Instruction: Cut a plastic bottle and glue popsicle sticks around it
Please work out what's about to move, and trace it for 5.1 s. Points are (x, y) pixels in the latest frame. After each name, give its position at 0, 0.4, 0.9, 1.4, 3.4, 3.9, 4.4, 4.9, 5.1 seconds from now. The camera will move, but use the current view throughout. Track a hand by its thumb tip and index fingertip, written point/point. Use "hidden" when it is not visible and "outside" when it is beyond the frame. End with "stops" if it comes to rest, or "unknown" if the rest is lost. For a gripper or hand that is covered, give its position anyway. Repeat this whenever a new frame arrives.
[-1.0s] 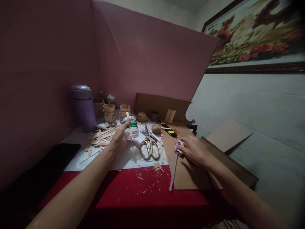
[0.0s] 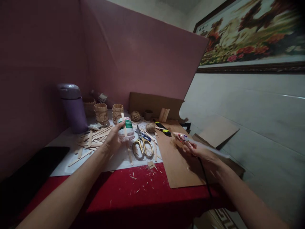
cut plastic bottle with green label: (126, 129) (133, 133) (131, 133) (133, 134) hidden (134, 132) stops
floral hot glue gun: (184, 141) (177, 134) (170, 133) (153, 140) stops
left hand: (127, 122)/(129, 121) (133, 125)/(136, 127) (133, 124)/(136, 126) (134, 126)/(138, 129) unknown
right hand: (180, 145)/(179, 144) (174, 138)/(169, 142) (167, 138)/(163, 147) (151, 148)/(164, 158) (147, 148)/(159, 159) stops

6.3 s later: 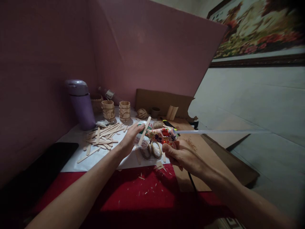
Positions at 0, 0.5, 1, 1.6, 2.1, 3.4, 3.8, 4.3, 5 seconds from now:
floral hot glue gun: (164, 135) (165, 135) (165, 135) (167, 134) (169, 133) (169, 131) (169, 131) stops
right hand: (161, 144)/(174, 158) (162, 142)/(174, 157) (162, 142)/(173, 157) (163, 141)/(174, 157) (164, 139)/(174, 154) (165, 136)/(173, 152) (165, 135)/(171, 148) stops

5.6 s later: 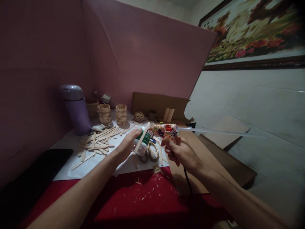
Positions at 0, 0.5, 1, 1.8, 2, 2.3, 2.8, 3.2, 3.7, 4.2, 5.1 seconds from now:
cut plastic bottle with green label: (142, 141) (142, 141) (142, 141) (143, 141) (144, 141) (145, 141) (132, 128) (124, 124) (121, 123) (123, 124) (145, 144)
floral hot glue gun: (167, 132) (166, 132) (166, 134) (169, 131) (170, 131) (173, 130) (180, 142) (176, 150) (184, 154) stops
wooden popsicle stick: hidden hidden hidden hidden hidden hidden (133, 156) (133, 156) (139, 155) (146, 153) (150, 140)
left hand: (144, 129)/(146, 133) (143, 129)/(146, 133) (143, 129)/(146, 133) (143, 129)/(146, 134) (144, 129)/(148, 134) (143, 129)/(149, 136) (129, 119)/(135, 120) (120, 114)/(125, 115) (117, 112)/(122, 114) (118, 113)/(124, 113) (147, 132)/(152, 138)
right hand: (163, 135)/(166, 147) (161, 138)/(168, 151) (161, 140)/(168, 154) (163, 135)/(164, 148) (164, 135)/(165, 148) (167, 134)/(164, 146) (182, 144)/(179, 142) (181, 152)/(177, 147) (131, 152)/(130, 148) (138, 140)/(138, 144) (153, 125)/(154, 125)

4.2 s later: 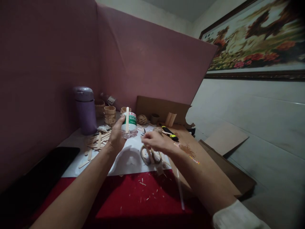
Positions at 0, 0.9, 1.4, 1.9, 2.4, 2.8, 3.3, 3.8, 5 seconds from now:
cut plastic bottle with green label: (130, 125) (149, 145) (151, 147) (152, 148) (152, 147) (151, 147) (150, 146) (141, 136) (141, 135)
wooden popsicle stick: (151, 155) (155, 142) (153, 144) (153, 145) (154, 145) (152, 144) (152, 141) (142, 132) (144, 130)
left hand: (126, 114)/(131, 115) (152, 134)/(156, 140) (155, 135)/(156, 139) (156, 135)/(157, 139) (159, 138)/(155, 138) (156, 138)/(153, 138) (155, 136)/(152, 137) (143, 128)/(142, 129) (144, 127)/(142, 125)
right hand: (143, 141)/(143, 145) (158, 128)/(159, 128) (156, 130)/(157, 130) (156, 130)/(156, 130) (156, 130)/(156, 130) (156, 129)/(155, 129) (156, 128)/(151, 132) (149, 143)/(143, 139) (151, 142)/(144, 132)

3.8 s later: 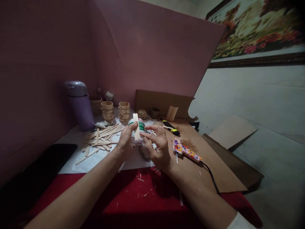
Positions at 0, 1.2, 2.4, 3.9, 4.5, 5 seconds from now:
wooden popsicle stick: (138, 127) (139, 125) (137, 124) (139, 132) (136, 133) (131, 133)
left hand: (139, 123)/(140, 124) (141, 122)/(139, 120) (141, 122)/(138, 120) (142, 132)/(128, 114) (141, 134)/(131, 114) (139, 134)/(128, 113)
right hand: (146, 138)/(139, 135) (147, 137)/(140, 127) (148, 136)/(141, 129) (157, 128)/(151, 128) (156, 128)/(151, 130) (155, 129)/(150, 131)

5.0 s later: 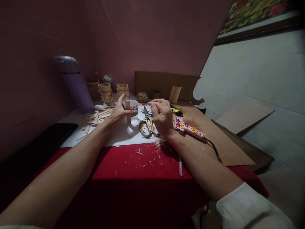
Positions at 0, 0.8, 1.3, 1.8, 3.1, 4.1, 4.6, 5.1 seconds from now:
wooden popsicle stick: (129, 113) (130, 98) (128, 98) (129, 104) (129, 112) (129, 112) (129, 112) (128, 109)
wooden popsicle stick: hidden hidden hidden hidden hidden (138, 94) (144, 109) (138, 123)
left hand: (137, 112)/(126, 94) (135, 97)/(136, 100) (136, 98)/(139, 100) (136, 108)/(126, 96) (119, 90)/(122, 97) (117, 89)/(121, 99) unknown
right hand: (151, 103)/(147, 106) (138, 116)/(134, 106) (142, 112)/(139, 103) (150, 105)/(148, 109) (159, 111)/(159, 114) (139, 92)/(141, 91) (153, 105)/(154, 101) (157, 109)/(157, 109)

